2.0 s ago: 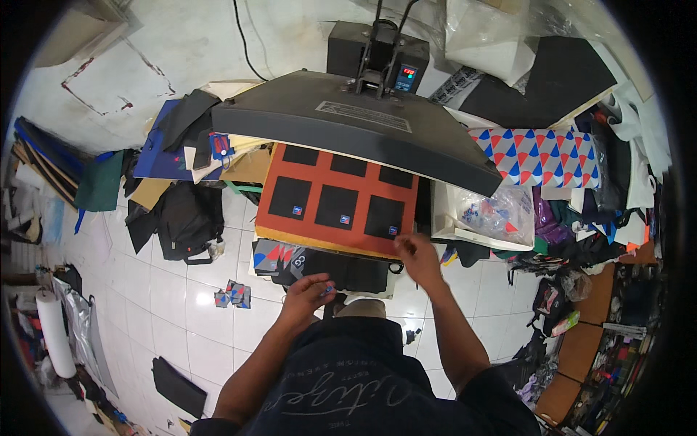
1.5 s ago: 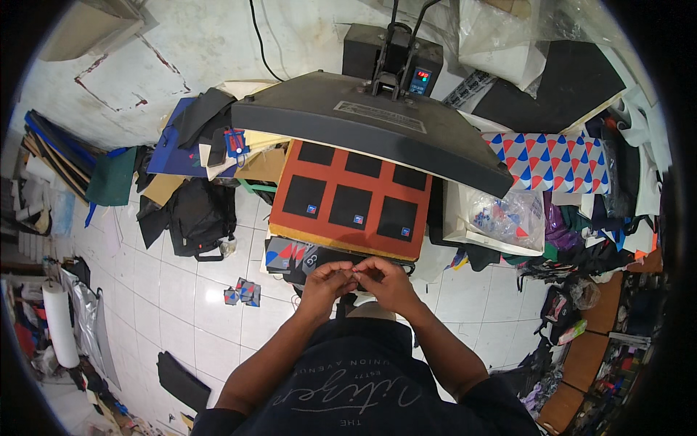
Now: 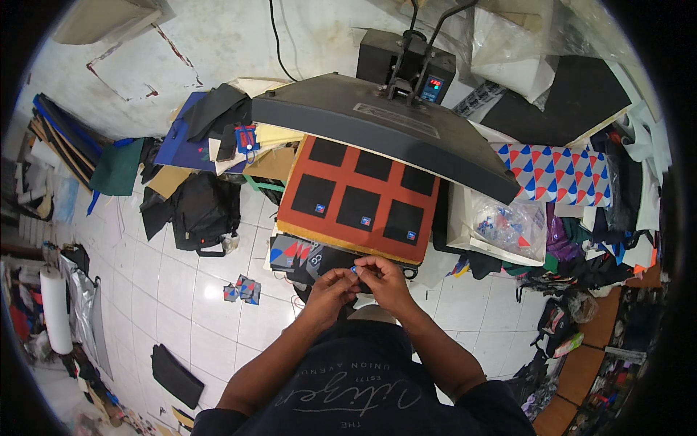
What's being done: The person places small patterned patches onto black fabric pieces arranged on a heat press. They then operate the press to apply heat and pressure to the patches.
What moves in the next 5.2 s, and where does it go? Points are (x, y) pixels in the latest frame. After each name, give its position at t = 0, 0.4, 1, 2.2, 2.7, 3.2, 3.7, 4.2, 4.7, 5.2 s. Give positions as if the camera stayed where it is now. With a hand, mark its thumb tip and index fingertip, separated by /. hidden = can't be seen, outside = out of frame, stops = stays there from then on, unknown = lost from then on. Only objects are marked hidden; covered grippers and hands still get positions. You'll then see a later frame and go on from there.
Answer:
small blue and red patch: (354, 269) (353, 268) (352, 266) (427, 186) stops
left hand: (352, 277)/(353, 276) (347, 273)/(350, 274) (348, 271)/(349, 272) (313, 288)/(316, 290) (314, 287)/(316, 289) (314, 287)/(316, 289) (316, 288)/(317, 290) (317, 289)/(319, 290) (318, 287)/(321, 285) (332, 252)/(335, 247)
right hand: (359, 269)/(358, 266) (358, 269)/(358, 266) (361, 267)/(360, 264) (432, 186)/(432, 176) (430, 184)/(431, 172) (430, 185)/(432, 173) (429, 184)/(431, 174) (431, 184)/(433, 175) (441, 183)/(447, 176) (353, 256)/(352, 247)

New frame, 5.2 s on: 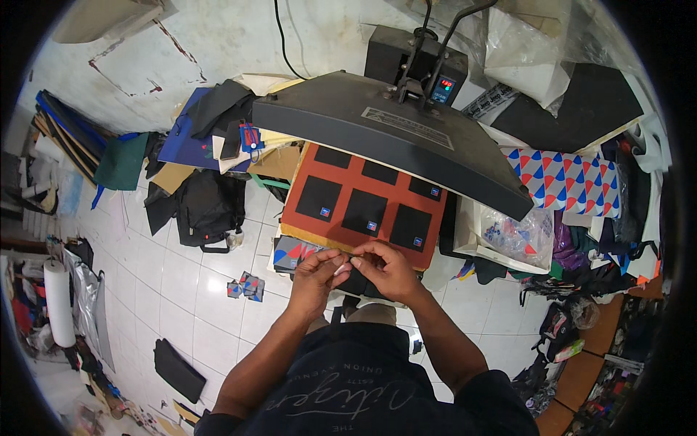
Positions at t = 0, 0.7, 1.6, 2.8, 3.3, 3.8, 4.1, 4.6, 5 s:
small blue and red patch: (346, 265) (344, 262) (395, 174) stops
left hand: (336, 259)/(339, 253) (339, 267)/(340, 258) (322, 285)/(321, 278) (311, 298)/(311, 290) (311, 299)/(311, 293) (312, 300)/(311, 294) (311, 300)/(310, 293) (312, 298)/(312, 292) (315, 294)/(318, 287)
right hand: (358, 264)/(357, 254) (350, 267)/(350, 258) (403, 168)/(408, 169) (395, 172)/(402, 173) (396, 173)/(401, 173) (397, 172)/(402, 174) (397, 171)/(400, 172) (406, 167)/(413, 163) (357, 257)/(360, 247)

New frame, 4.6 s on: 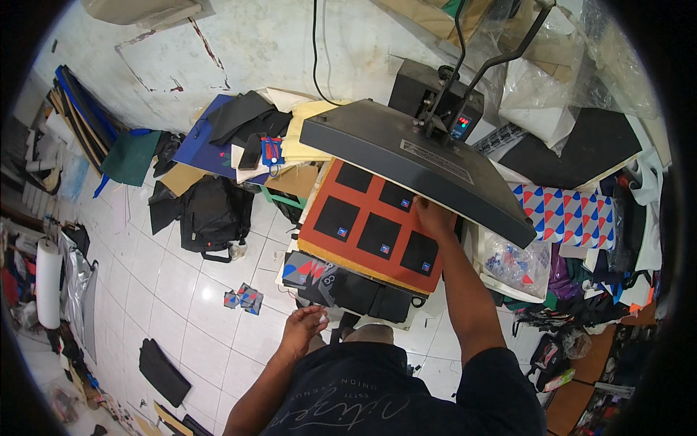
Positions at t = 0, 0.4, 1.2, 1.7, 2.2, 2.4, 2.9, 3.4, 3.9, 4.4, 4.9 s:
small blue and red patch: hidden hidden (289, 313) (275, 307) (282, 316) (286, 311) (316, 303) (327, 300) (326, 291) (370, 191) (368, 184)
small white-backed patch: hidden hidden hidden hidden hidden hidden hidden (320, 314) (323, 305) (306, 308) (290, 315)
left hand: (319, 314)/(319, 309) (324, 309)/(326, 304) (281, 313)/(285, 306) (261, 308)/(265, 299) (273, 314)/(280, 304) (272, 308)/(282, 302) (306, 299)/(312, 296) (320, 302)/(320, 302) (322, 293)/(324, 292) (304, 296)/(306, 296) (289, 305)/(292, 304)
right hand: (417, 197)/(424, 193) (374, 275)/(376, 267) unknown

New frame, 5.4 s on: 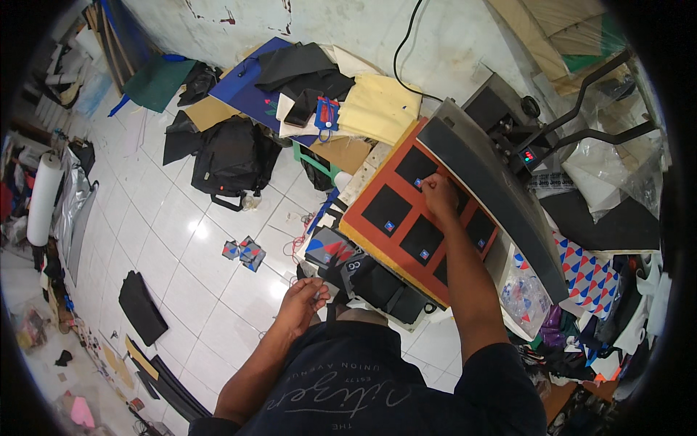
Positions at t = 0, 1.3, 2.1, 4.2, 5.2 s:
heat press upper platen with lever handle: (498, 190) (498, 190) (498, 190) (462, 221) (416, 225)
small blue and red patch: (418, 183) (419, 183) (442, 190) hidden hidden
small white-backed patch: (317, 295) (315, 296) (330, 292) (339, 215) (495, 275)
left hand: (318, 283)/(320, 282) (316, 284)/(319, 284) (330, 283)/(335, 280) (340, 198)/(342, 192) (509, 284)/(510, 279)
right hand: (422, 183)/(426, 185) (423, 181)/(427, 183) (481, 313)/(488, 296) (401, 275)/(413, 267) (335, 220)/(338, 202)

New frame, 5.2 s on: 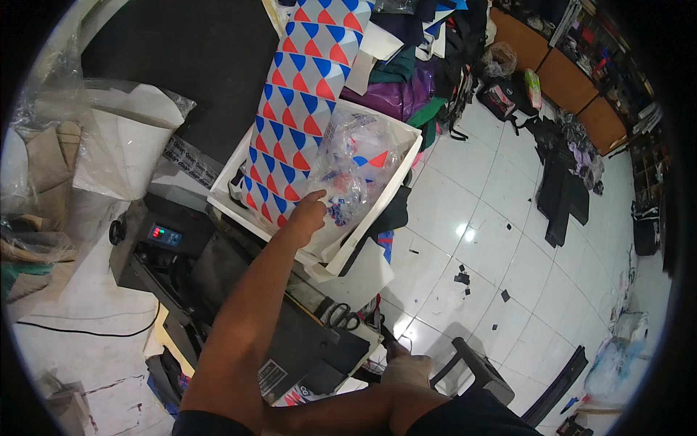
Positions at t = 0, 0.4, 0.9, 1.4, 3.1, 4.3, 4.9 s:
heat press upper platen with lever handle: (267, 327) (270, 323) (247, 320) (231, 335) (223, 359) hidden (173, 337)
small white-backed patch: (296, 269) (330, 194) hidden hidden hidden hidden hidden
left hand: (330, 208)/(330, 195) (336, 201)/(334, 193) (314, 195)/(313, 189) (126, 359)/(122, 338) (374, 417)/(376, 414) (379, 423)/(382, 418) outside
right hand: (240, 432)/(230, 424) (244, 431)/(234, 424) (241, 433)/(232, 425) (257, 428)/(257, 412) (229, 429)/(236, 402) unknown

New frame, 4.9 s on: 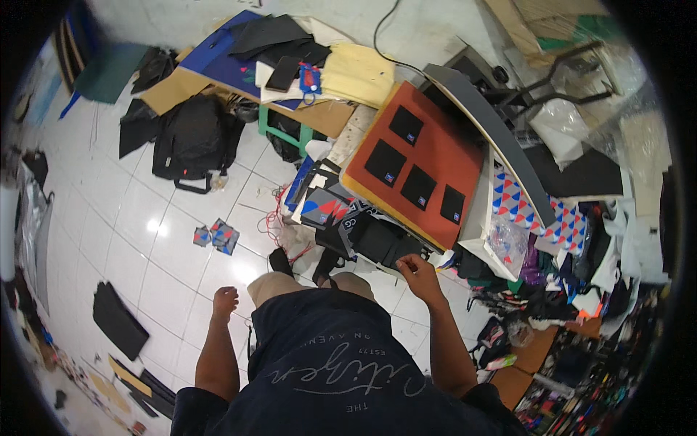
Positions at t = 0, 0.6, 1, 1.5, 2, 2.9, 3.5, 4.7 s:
left hand: (235, 288)/(236, 289) (241, 253)/(242, 254) (241, 256)/(242, 259) (254, 261)/(255, 265) (325, 328)/(313, 328) (340, 358)/(340, 361) (357, 347)/(355, 349) (306, 288)/(303, 285)
right hand: (401, 264)/(403, 263) (384, 350)/(384, 355) (392, 339)/(390, 344) (477, 277)/(476, 277) (494, 203)/(487, 200) (448, 175)/(437, 175) (475, 169)/(472, 164) (466, 197)/(461, 193)

